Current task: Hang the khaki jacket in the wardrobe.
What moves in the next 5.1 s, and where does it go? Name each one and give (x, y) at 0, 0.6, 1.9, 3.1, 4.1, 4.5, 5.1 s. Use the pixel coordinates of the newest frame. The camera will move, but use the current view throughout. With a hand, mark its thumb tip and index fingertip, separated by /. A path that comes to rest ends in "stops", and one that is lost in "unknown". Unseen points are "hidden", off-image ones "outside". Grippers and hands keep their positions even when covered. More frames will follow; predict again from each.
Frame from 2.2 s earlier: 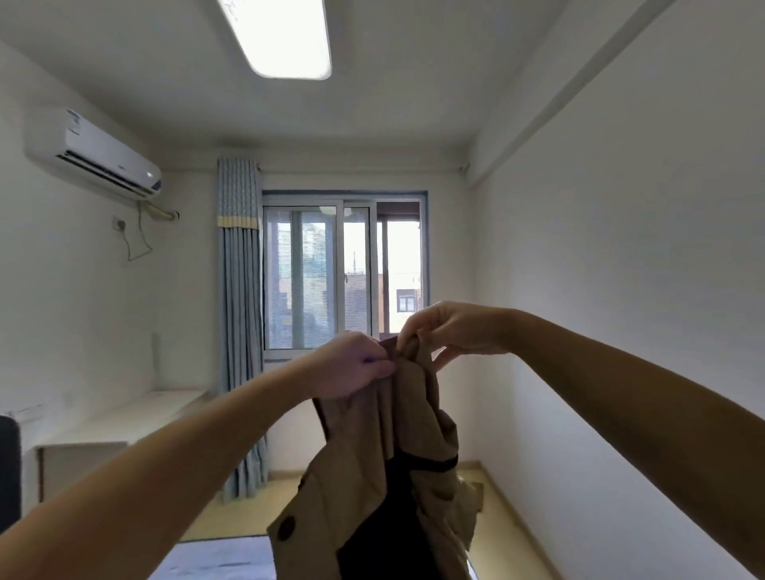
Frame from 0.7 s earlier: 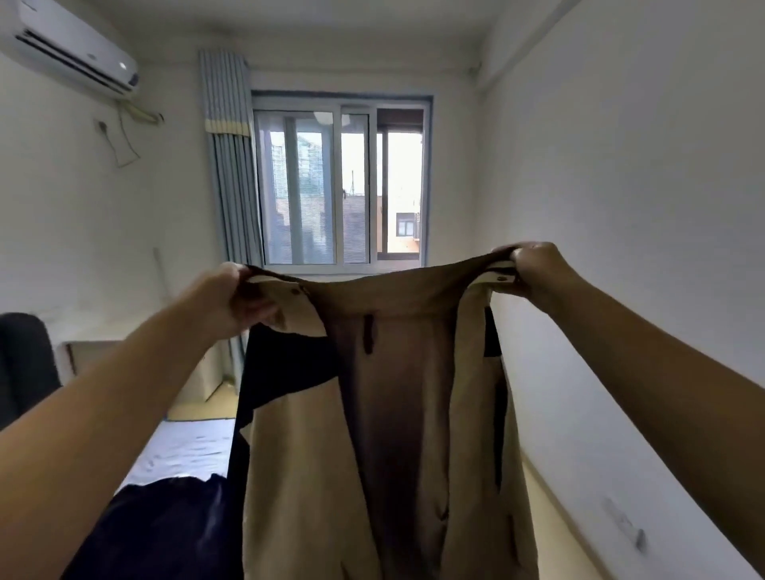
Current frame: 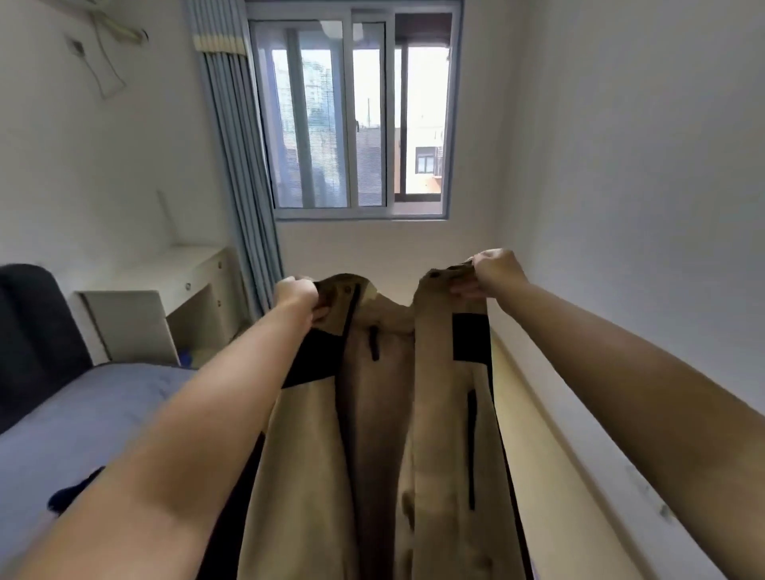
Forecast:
khaki and black jacket: (377, 460) (388, 533) outside outside outside outside outside
left hand: (310, 289)/(319, 278) outside outside outside outside outside outside
right hand: (474, 263)/(461, 269) outside outside outside outside outside outside

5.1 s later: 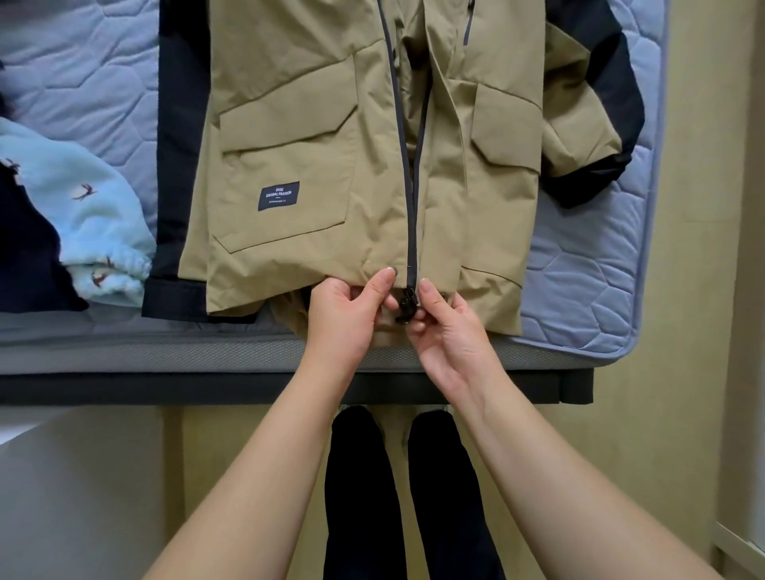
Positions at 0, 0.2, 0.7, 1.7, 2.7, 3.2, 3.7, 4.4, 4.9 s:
khaki and black jacket: (382, 102) (384, 104) (385, 101) (392, 121) (397, 127) (397, 131) (404, 132) (421, 142) (422, 143)
left hand: (390, 267)/(396, 303) (384, 265)/(394, 303) (391, 257)/(400, 294) (413, 286)/(413, 314) (438, 323)/(432, 328) (405, 314)/(415, 328) (422, 266)/(419, 279) (437, 265)/(433, 277) (440, 273)/(436, 290)
right hand: (414, 285)/(413, 277) (425, 280)/(419, 273) (430, 278)/(426, 274) (433, 289)/(439, 288) (437, 297)/(444, 295) (448, 295)/(450, 293) (455, 302)/(453, 296) (464, 297)/(462, 285) (464, 293)/(465, 282)

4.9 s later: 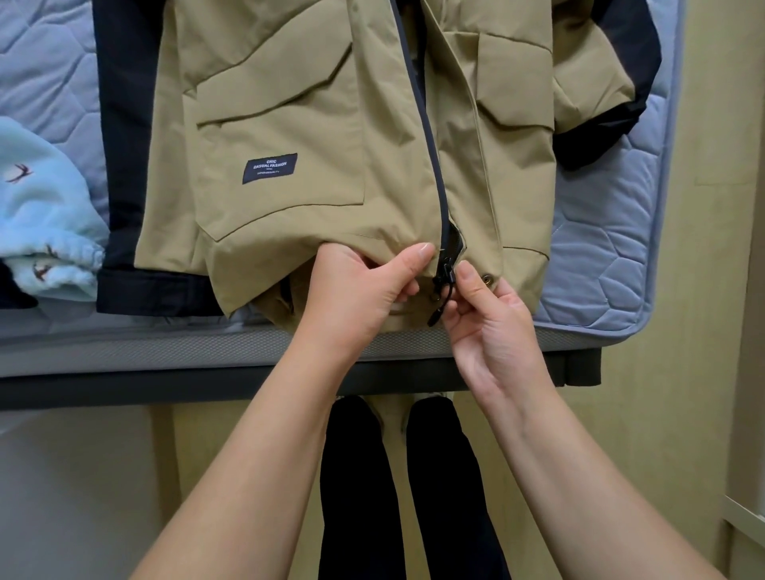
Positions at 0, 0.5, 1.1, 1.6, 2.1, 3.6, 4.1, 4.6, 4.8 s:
khaki and black jacket: (394, 84) (383, 75) (350, 47) (347, 57) (351, 59) (347, 48) (340, 125) (355, 107) (347, 113)
left hand: (424, 247)/(420, 266) (407, 269)/(387, 306) (383, 266)/(382, 306) (381, 273)/(381, 313) (386, 265)/(393, 287) (385, 156)/(367, 158) (323, 281)/(322, 279) (361, 114)/(357, 117) (352, 137)/(342, 138)
right hand: (454, 268)/(455, 257) (431, 279)/(430, 272) (451, 262)/(434, 266) (430, 246)/(421, 251) (424, 230)/(410, 235) (420, 89)/(408, 98) (406, 47)/(395, 63) (367, 38)/(381, 38) (381, 94)/(392, 53)

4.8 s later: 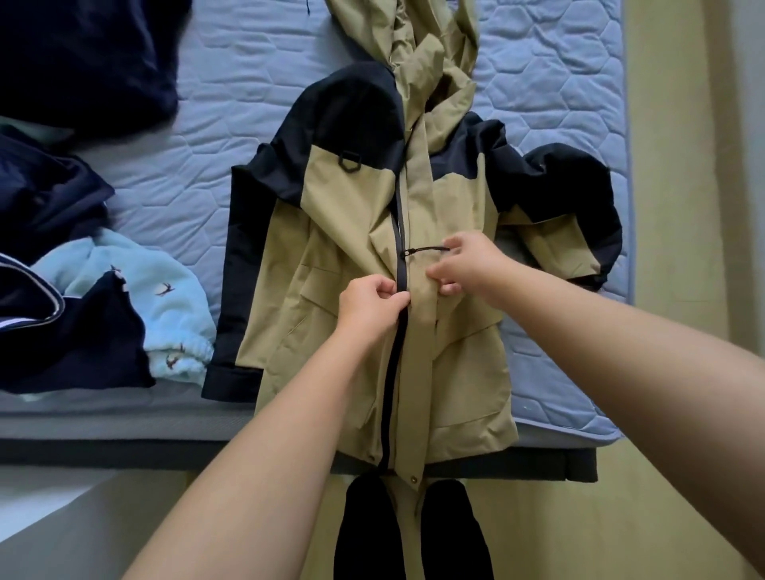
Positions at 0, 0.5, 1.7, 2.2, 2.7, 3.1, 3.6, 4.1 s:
khaki and black jacket: (404, 281) (400, 327) (402, 322) (416, 309) (411, 312) (415, 310) (437, 313) (430, 324)
left hand: (405, 294)/(400, 297) (410, 411)/(398, 417) (412, 363)/(400, 369) (407, 323)/(399, 336) (417, 285)/(389, 283) (423, 275)/(398, 284) (454, 196)/(396, 176) (383, 242)/(407, 225)
right hand: (426, 272)/(434, 249) (450, 337)/(430, 285) (431, 303)/(428, 306) (432, 256)/(439, 261) (429, 215)/(450, 224) (443, 212)/(464, 219) (474, 227)/(487, 233) (472, 167)/(533, 184)

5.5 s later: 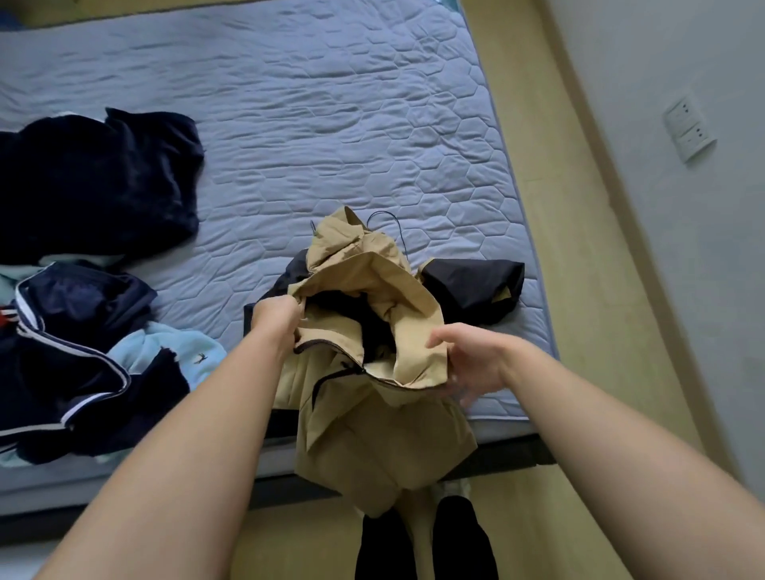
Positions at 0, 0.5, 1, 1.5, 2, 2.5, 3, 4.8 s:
khaki and black jacket: (382, 389) (370, 423) hidden hidden hidden hidden hidden hidden
left hand: (289, 308)/(296, 308) (252, 326)/(261, 361) unknown
right hand: (423, 351)/(419, 369) (446, 348)/(426, 341) unknown

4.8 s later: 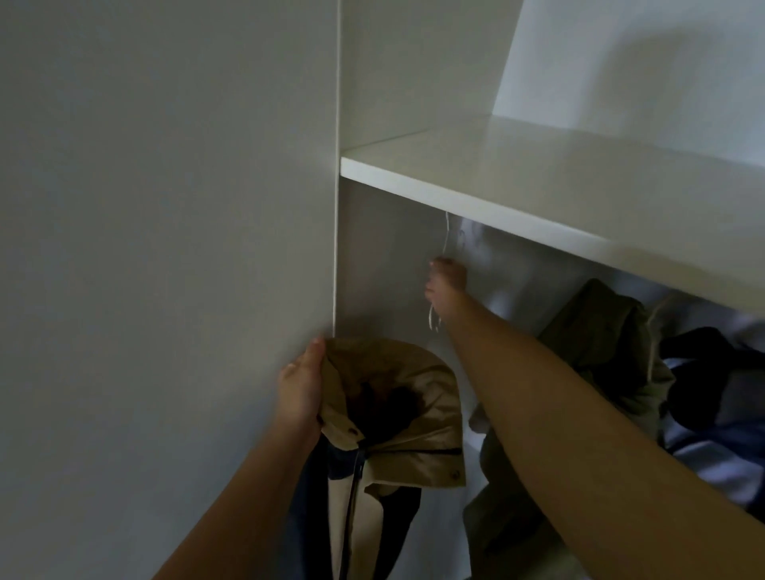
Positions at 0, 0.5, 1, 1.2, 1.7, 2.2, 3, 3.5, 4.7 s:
khaki and black jacket: (371, 484) outside outside outside outside outside outside (490, 453) (518, 408)
white wire hanger: (439, 287) (471, 401) outside outside hidden outside outside (527, 370) (558, 317)
left hand: (320, 338)/(340, 346) (302, 396)/(315, 418) (337, 459)/(352, 468) (349, 465)/(362, 463) (357, 481)/(371, 504) (304, 414)/(320, 470) (406, 440)/(396, 428) (468, 324)/(496, 307) (485, 299)/(485, 304)
right hand: (433, 264)/(433, 262) (489, 379)/(467, 384) (595, 576)/outside outside unknown

